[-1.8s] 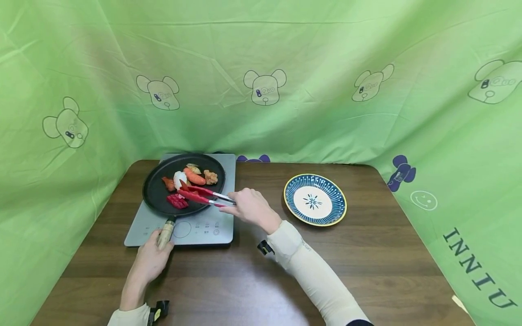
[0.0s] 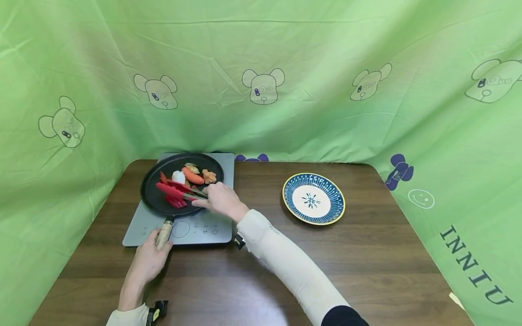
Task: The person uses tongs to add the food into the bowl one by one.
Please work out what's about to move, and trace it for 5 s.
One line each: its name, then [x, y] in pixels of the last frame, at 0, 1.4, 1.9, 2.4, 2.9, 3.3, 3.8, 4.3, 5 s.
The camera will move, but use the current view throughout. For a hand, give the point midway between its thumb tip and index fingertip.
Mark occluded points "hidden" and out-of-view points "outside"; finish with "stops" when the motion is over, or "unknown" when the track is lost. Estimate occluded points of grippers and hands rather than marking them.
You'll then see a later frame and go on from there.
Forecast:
red-tipped metal tongs: [184, 192] [187, 186] [198, 183] [206, 179] [215, 177] [232, 177] [274, 186] [307, 196] [330, 213]
right hand: [204, 205] [206, 201] [217, 197] [223, 193] [231, 190] [250, 193] [293, 204] [325, 210] [349, 233]

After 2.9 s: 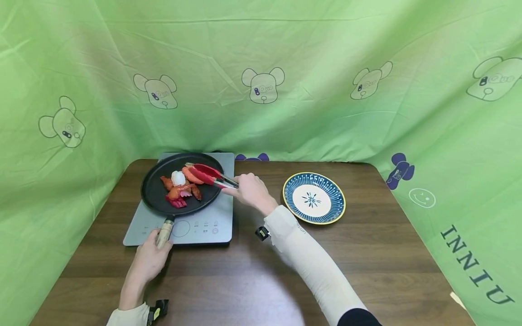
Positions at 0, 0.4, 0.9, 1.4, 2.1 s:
red-tipped metal tongs: [214, 177] [232, 176] [274, 185] [308, 196] [330, 213]
right hand: [231, 190] [250, 192] [293, 203] [325, 209] [349, 232]

